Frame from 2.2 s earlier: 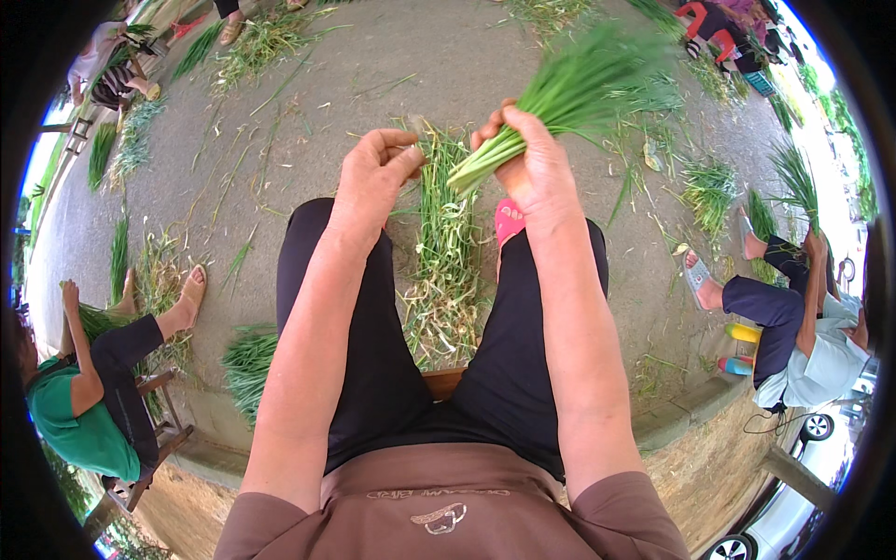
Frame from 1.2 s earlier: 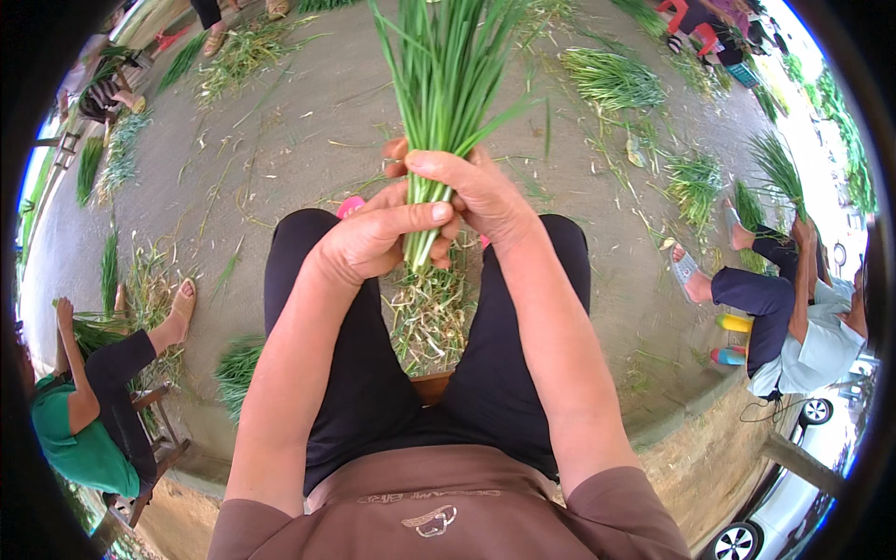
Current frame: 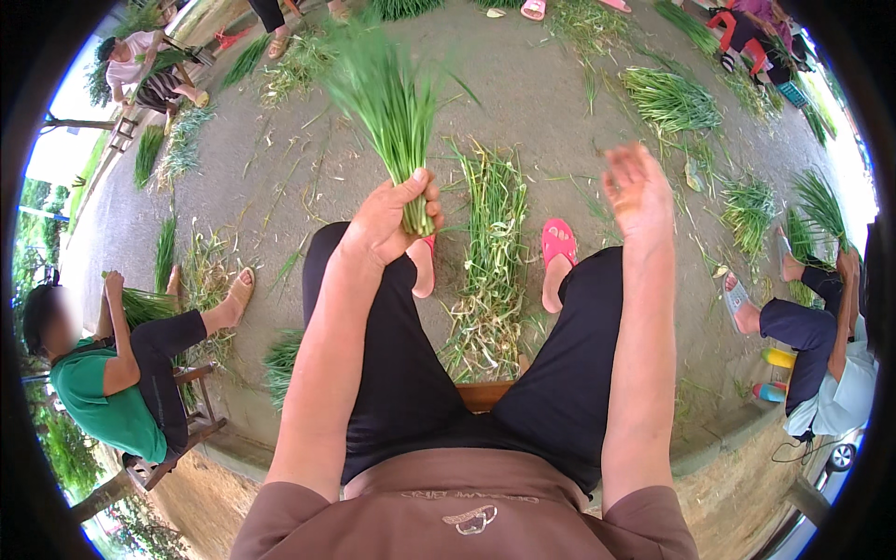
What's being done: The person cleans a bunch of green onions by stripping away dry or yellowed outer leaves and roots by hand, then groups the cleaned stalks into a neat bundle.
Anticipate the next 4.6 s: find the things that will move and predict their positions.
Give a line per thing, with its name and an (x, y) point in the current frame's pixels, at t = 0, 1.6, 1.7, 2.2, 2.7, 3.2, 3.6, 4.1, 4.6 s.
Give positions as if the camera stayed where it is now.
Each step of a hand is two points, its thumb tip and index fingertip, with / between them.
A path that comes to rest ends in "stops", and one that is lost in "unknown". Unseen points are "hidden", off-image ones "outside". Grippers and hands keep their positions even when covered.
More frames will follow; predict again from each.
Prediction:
bunch of green onions: (392, 123) (470, 124) (470, 124) (466, 129) (472, 129) (474, 125) (482, 122) (481, 124) (491, 128)
left hand: (423, 171)/(428, 181) (488, 187)/(492, 178) (487, 185)/(492, 177) (481, 185)/(483, 173) (487, 186)/(487, 176) (490, 189)/(488, 173) (493, 196)/(495, 178) (489, 191)/(494, 175) (490, 202)/(492, 188)
right hand: (641, 147)/(628, 148) (494, 166)/(486, 173) (496, 166)/(488, 172) (500, 167)/(493, 171) (490, 168)/(482, 169) (488, 167)/(478, 165) (486, 171)/(476, 171) (487, 171)/(478, 174) (478, 172)/(468, 169)

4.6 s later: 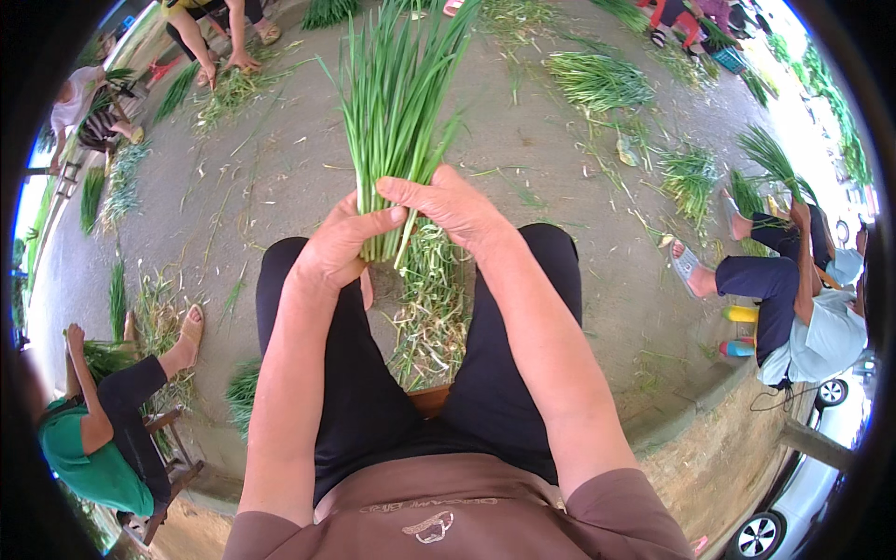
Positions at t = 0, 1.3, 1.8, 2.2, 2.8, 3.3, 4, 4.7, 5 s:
bunch of green onions: (395, 133) (404, 122) (400, 126) (399, 132) (269, 174) (261, 179) (272, 166) (379, 137) (384, 141)
left hand: (401, 209)/(404, 194) (398, 207)/(409, 198) (402, 205)/(411, 196) (406, 210)/(414, 196) (303, 179)/(313, 174) (295, 182)/(302, 176) (305, 184)/(315, 178) (397, 212)/(404, 193) (407, 201)/(415, 188)
right hand: (384, 181)/(377, 179) (380, 183)/(380, 179) (384, 180)/(385, 172) (388, 181)/(384, 174) (402, 164)/(402, 159) (415, 159)/(413, 156) (405, 163)/(406, 163) (383, 174)/(378, 183) (392, 172)/(389, 185)

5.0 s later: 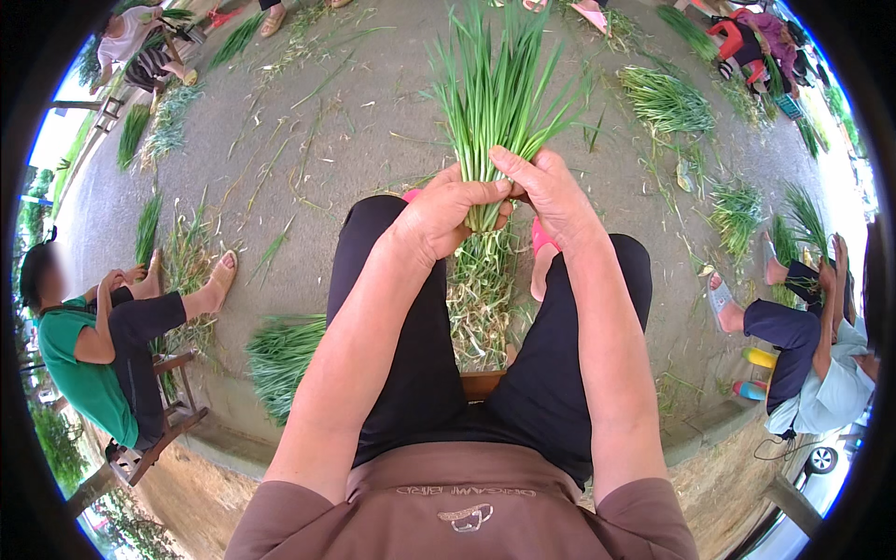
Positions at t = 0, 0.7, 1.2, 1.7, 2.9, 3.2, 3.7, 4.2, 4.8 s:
bunch of green onions: (494, 119) (493, 110) (490, 111) (472, 108) (491, 112) (472, 112) (448, 117) (494, 109) (463, 113)
left hand: (507, 181)/(513, 171) (501, 188)/(506, 172) (490, 173)/(495, 153) (489, 170)/(493, 154) (497, 187)/(498, 163) (485, 174)/(483, 158) (480, 161)/(477, 148) (500, 177)/(503, 160) (492, 171)/(493, 157)
right hand: (499, 150)/(489, 162) (497, 159)/(488, 164) (502, 148)/(494, 141) (506, 142)/(502, 139) (504, 154)/(501, 162) (516, 145)/(512, 151) (544, 131)/(534, 130) (532, 127)/(528, 141) (550, 125)/(547, 130)

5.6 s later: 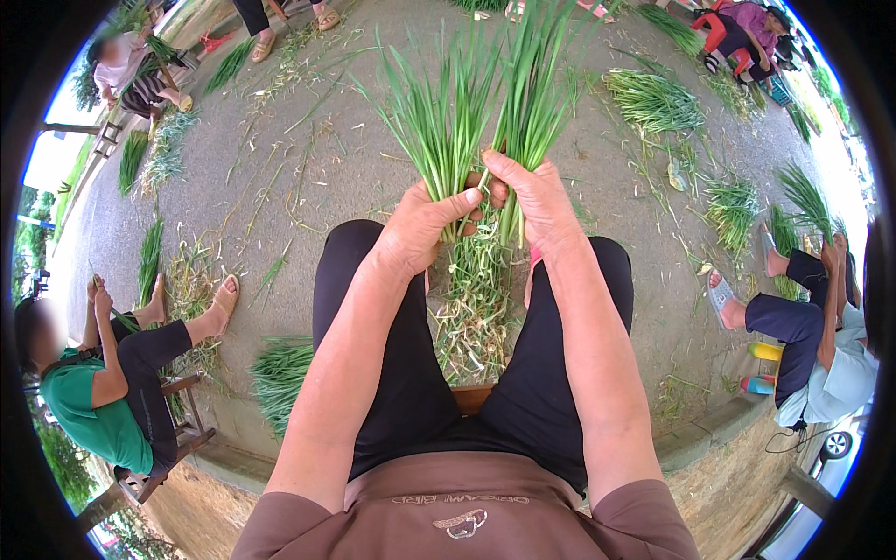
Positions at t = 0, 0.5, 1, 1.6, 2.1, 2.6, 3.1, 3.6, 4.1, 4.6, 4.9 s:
bunch of green onions: (479, 133) (482, 131) (484, 133) (485, 122) (481, 124) (490, 128) (490, 124) (492, 124) (503, 127) (508, 130) (509, 132)
left hand: (480, 190)/(485, 182) (481, 189)/(486, 182) (475, 189)/(480, 183) (491, 203)/(494, 197) (477, 191)/(477, 191) (487, 189)/(490, 189) (494, 195)/(495, 195) (499, 203)/(491, 197) (490, 185)/(483, 182) (468, 170)/(476, 171) (475, 171)/(480, 173)
right hand: (488, 153)/(490, 157) (494, 154)/(498, 156) (509, 141)/(506, 137) (479, 165)/(485, 167) (486, 162)/(489, 163) (493, 157)/(497, 160) (482, 164)/(487, 163) (478, 171)/(485, 166) (487, 163)/(490, 160) stops

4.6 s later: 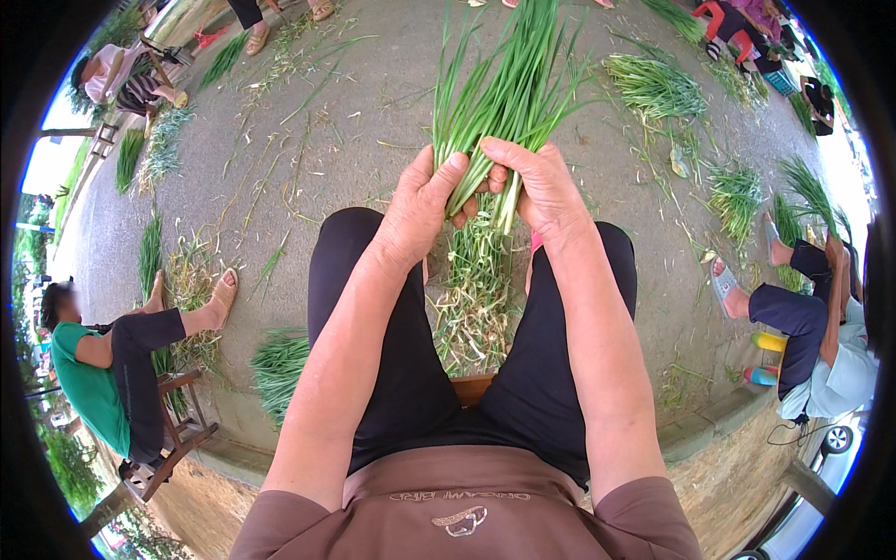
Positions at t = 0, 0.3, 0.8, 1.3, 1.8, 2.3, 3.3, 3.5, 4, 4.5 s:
left hand: (463, 153)/(472, 155) (470, 155)/(476, 156) (467, 154)/(479, 158) (480, 159)/(488, 161) (480, 156)/(487, 161) (479, 152)/(491, 159) (480, 152)/(494, 158) (467, 149)/(481, 150) (482, 157)/(484, 150) (505, 176)/(498, 149)
right hand: (489, 144)/(491, 141) (487, 143)/(492, 142) (491, 143)/(493, 139) (496, 143)/(498, 140) (498, 142)/(499, 136) (499, 145)/(498, 141) (493, 139)/(492, 142) (495, 136)/(493, 136) (495, 134)/(496, 129) (483, 140)/(477, 127)

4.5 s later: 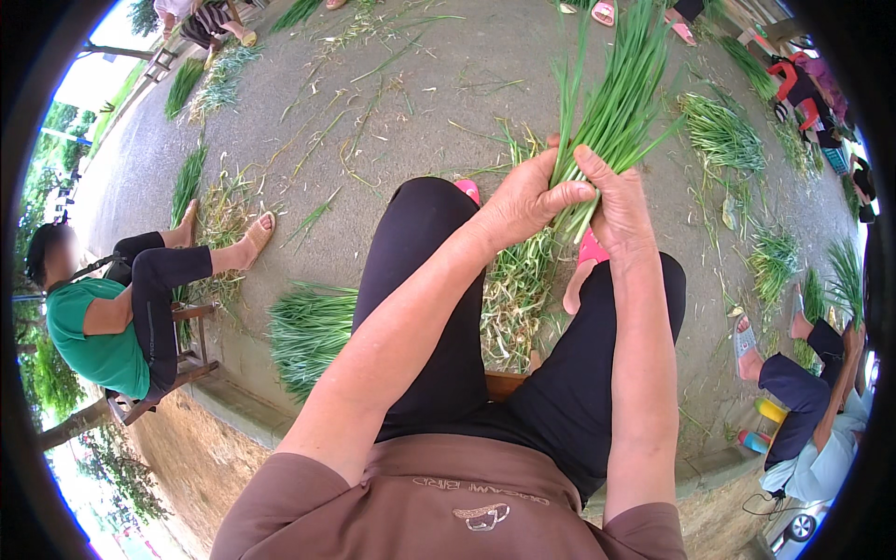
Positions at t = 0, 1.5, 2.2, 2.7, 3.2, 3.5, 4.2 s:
bunch of green onions: (613, 119) (563, 186) (248, 313) (284, 386) (552, 338) (760, 420) (837, 352)
left hand: (597, 188)/(589, 160) (514, 178)/(593, 216) (335, 386)/(344, 334) (201, 354)/(213, 317) (169, 335)/(166, 307) (197, 348)/(197, 331) (474, 471)/(487, 424)
right hand: (583, 148)/(576, 134) (585, 237)/(558, 228) (420, 470)/(443, 384) (471, 453)/(475, 410) (691, 428)/(721, 400) (739, 395)/(734, 386) (739, 438)/(748, 391)

